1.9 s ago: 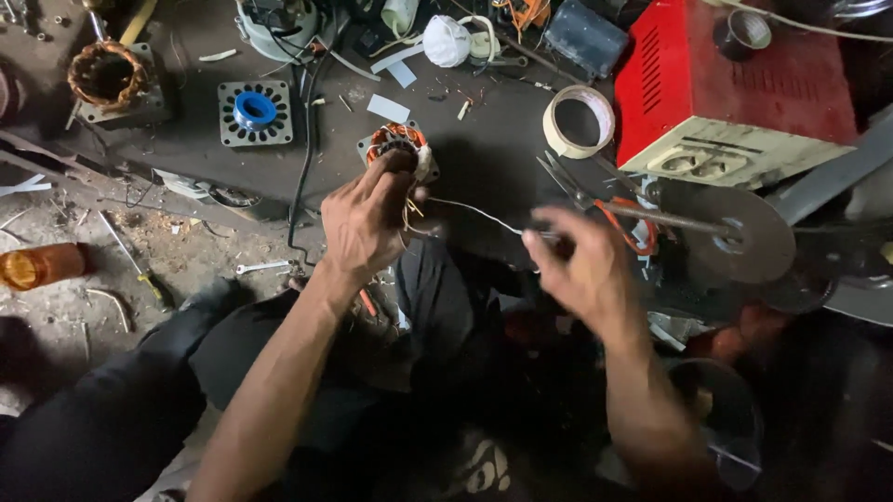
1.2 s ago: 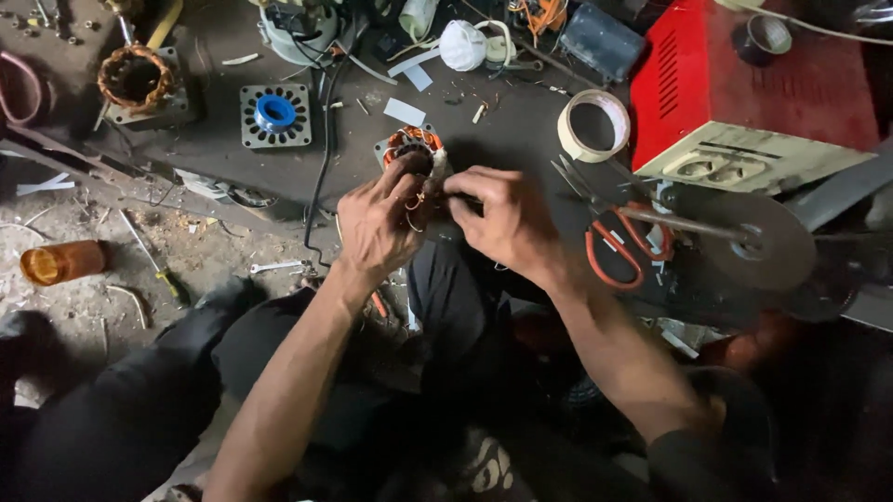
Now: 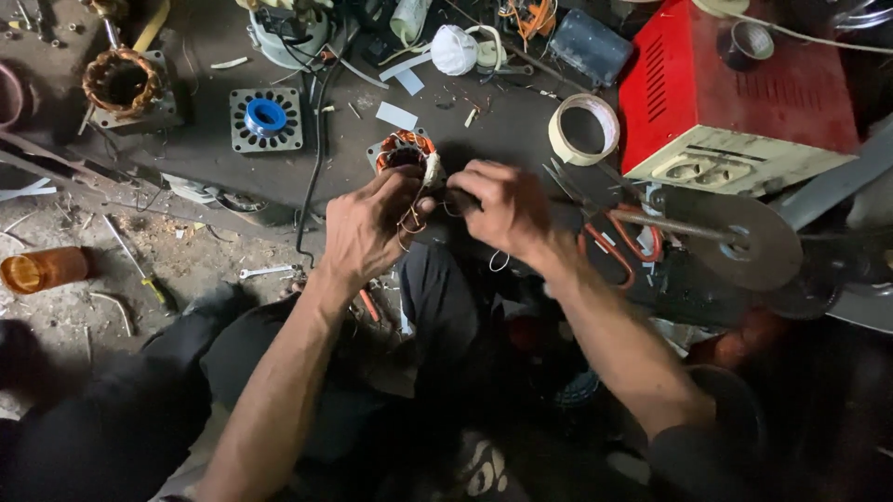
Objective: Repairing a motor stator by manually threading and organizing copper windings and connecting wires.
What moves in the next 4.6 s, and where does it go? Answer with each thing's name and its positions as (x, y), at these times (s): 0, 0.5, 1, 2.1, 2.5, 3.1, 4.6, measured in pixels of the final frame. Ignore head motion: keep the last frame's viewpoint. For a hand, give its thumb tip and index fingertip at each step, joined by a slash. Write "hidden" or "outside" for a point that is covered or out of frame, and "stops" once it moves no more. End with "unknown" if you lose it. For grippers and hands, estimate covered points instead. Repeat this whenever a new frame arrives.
white lacing string with wire needle: (498, 257) (492, 245) (476, 224) (430, 161) (458, 211) (475, 211) (462, 218)
left hand: (434, 203)/(419, 194) (428, 208)/(414, 193) (412, 227)/(412, 190) (408, 218)/(418, 188) (406, 216)/(412, 196) (413, 214)/(400, 169) (411, 208)/(415, 211)
right hand: (450, 194)/(452, 193) (415, 154)/(418, 155) (490, 304)/(495, 299) (428, 117)/(402, 122) (443, 151)/(422, 153) (443, 161)/(423, 160) (430, 188)/(423, 170)

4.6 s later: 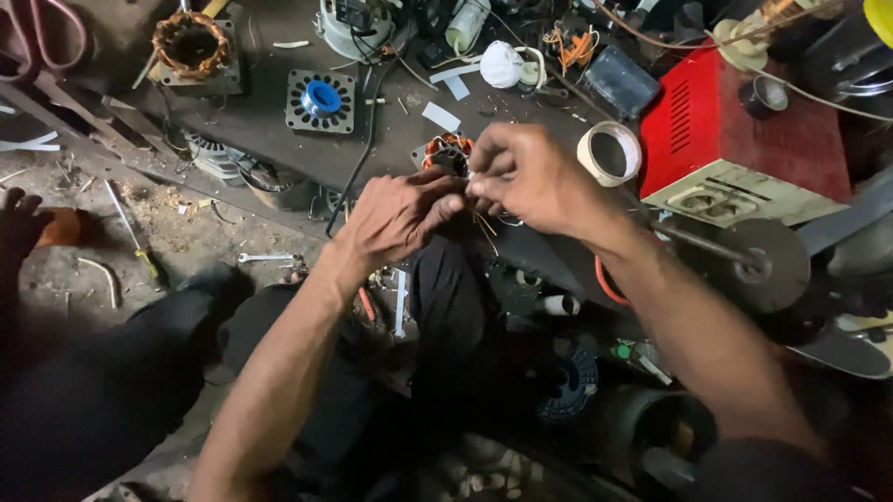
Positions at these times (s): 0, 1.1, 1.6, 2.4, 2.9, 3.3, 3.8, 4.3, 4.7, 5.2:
white lacing string with wire needle: (505, 219) (479, 202) (497, 204) (522, 207) (498, 208) (479, 209) (500, 183) (539, 252) (493, 184) (511, 130)
left hand: (460, 201)/(457, 205) (451, 212)/(454, 195) (452, 203)/(451, 195) (445, 197)/(457, 186) (451, 199)/(460, 183) (448, 199)/(460, 183) (447, 192)/(465, 178) (450, 202)/(471, 183) (446, 203)/(469, 184) (447, 205)/(452, 163)
right hand: (480, 184)/(475, 166) (491, 200)/(497, 208) (478, 204)/(483, 207) (473, 163)/(463, 159) (459, 136)/(466, 132) (457, 155)/(458, 149) (537, 165)/(542, 174) (604, 299)/(617, 305) (504, 189)/(502, 195) (537, 25)/(523, 42)

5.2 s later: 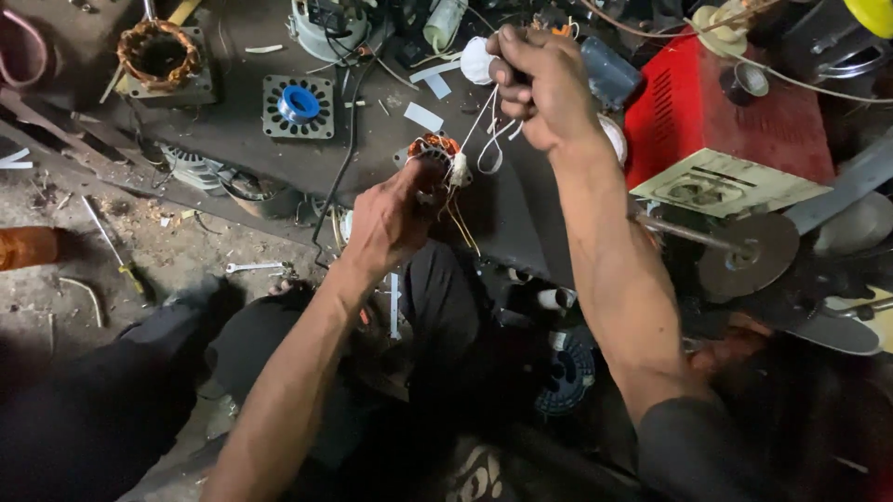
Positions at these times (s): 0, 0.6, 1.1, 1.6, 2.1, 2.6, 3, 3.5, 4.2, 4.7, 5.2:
small copper-wound stator with lead wires: (433, 163) (422, 166) (411, 170) (424, 173) (422, 174) (426, 171) (417, 169) stops
white lacing string with wire needle: (488, 132) (479, 155) (514, 194) (467, 284) (474, 263) (494, 248) (472, 231) (509, 257) (499, 249) (490, 248) (490, 220)
left hand: (432, 208)/(433, 167) (431, 209)/(437, 189) (421, 214)/(424, 191) (432, 230)/(438, 197) (422, 221)/(441, 205) (441, 219)/(457, 184) (423, 224)/(446, 185) (419, 223)/(453, 183) (412, 216)/(434, 190) (414, 222)/(444, 186) (414, 225)/(446, 188)
right hand: (505, 31)/(493, 48) (494, 76)/(475, 87) (530, 152)/(510, 140) (472, 302)/(460, 294) (478, 306)/(471, 296) (498, 244)/(496, 228) (476, 227)/(473, 224) (482, 221)/(484, 227) (475, 209)/(475, 214) (438, 172)/(442, 166) (567, 186)/(563, 204)

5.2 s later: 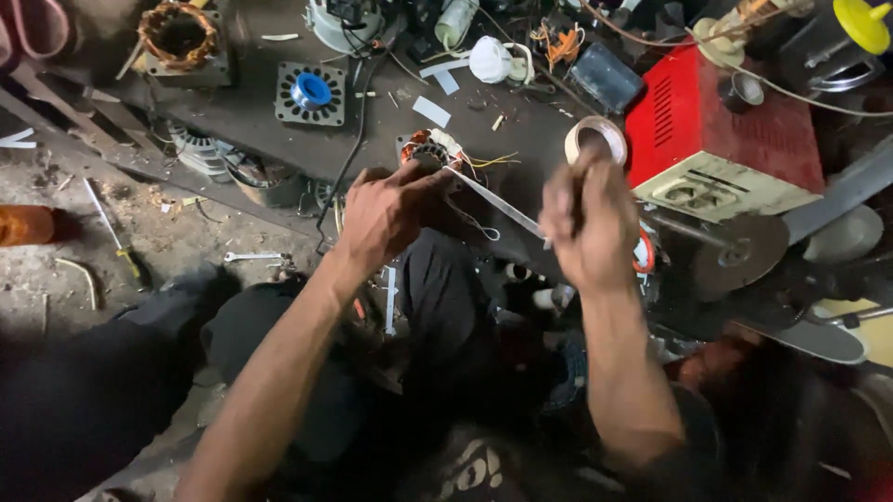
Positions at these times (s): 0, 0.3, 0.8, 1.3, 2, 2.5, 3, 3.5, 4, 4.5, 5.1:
white lacing string with wire needle: (500, 206) (499, 263) (480, 198) (472, 151) (500, 181) (446, 285) (490, 252) (488, 246) (495, 253) (467, 231) (490, 212)
left hand: (421, 209)/(455, 173) (425, 212)/(457, 179) (420, 214)/(453, 185) (420, 211)/(455, 178) (440, 205)/(449, 170) (435, 207)/(451, 176) (440, 204)/(448, 187) (433, 205)/(439, 189) (411, 206)/(457, 172) (433, 211)/(429, 193) (428, 207)/(435, 194)
right hand: (580, 175)/(574, 193) (510, 380)/(513, 385) (475, 201)/(473, 199) (475, 54)/(474, 76) (537, 144)/(514, 136) (454, 273)/(443, 260) (502, 218)/(497, 181) (484, 211)/(481, 212) (483, 209)/(480, 210) (454, 176)/(456, 167) (542, 213)/(539, 228)

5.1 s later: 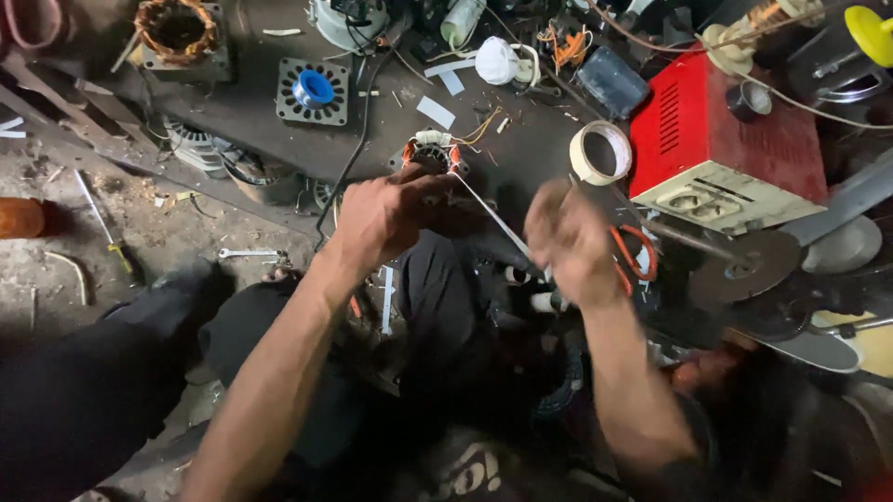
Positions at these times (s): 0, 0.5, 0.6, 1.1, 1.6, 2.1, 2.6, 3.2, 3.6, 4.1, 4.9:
white lacing string with wire needle: (494, 218) (475, 210) (480, 212) (482, 167) (478, 208) (466, 247) (528, 259) (533, 264) (530, 267) (530, 261) (490, 217)
left hand: (431, 212)/(438, 198) (429, 217)/(452, 195) (429, 220)/(451, 192) (430, 212)/(461, 184) (429, 210)/(438, 190) (437, 210)/(454, 190) (436, 218)/(466, 180) (424, 207)/(452, 186) (432, 208)/(450, 194) (426, 201)/(461, 176) (433, 211)/(453, 193)
right hand: (546, 221)/(542, 235) (478, 229)/(492, 216) (477, 205)/(483, 204) (475, 85)/(470, 103) (491, 208)/(478, 215) (468, 255)/(461, 256) (529, 216)/(523, 188) (497, 219)/(496, 220) (489, 215)/(487, 219) (490, 205)/(487, 213) (470, 176)/(474, 167)

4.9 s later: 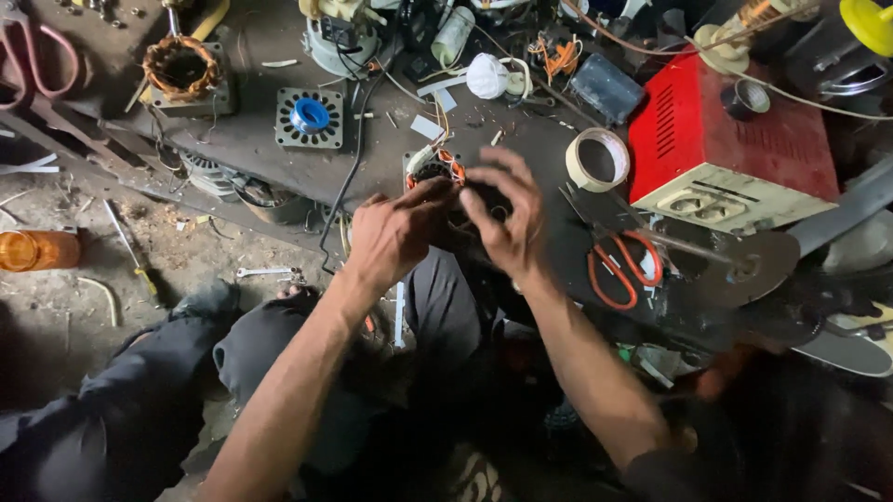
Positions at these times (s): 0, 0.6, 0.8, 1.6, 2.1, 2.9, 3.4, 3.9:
white lacing string with wire needle: (481, 230) (490, 229) (501, 250) (473, 165) (496, 198) (503, 238) (474, 223) (516, 264)
left hand: (427, 228)/(445, 209) (420, 226)/(457, 197) (426, 227)/(458, 199) (417, 227)/(457, 200) (456, 214)/(453, 196) (439, 224)/(454, 214) (459, 214)/(449, 214) (421, 226)/(451, 208)
right hand: (458, 192)/(462, 183) (523, 280)/(522, 275) (520, 358)/(529, 357) (470, 99)/(469, 120) (495, 141)/(481, 159) (511, 248)/(515, 228) (475, 224)/(468, 214) (488, 227)/(488, 232)

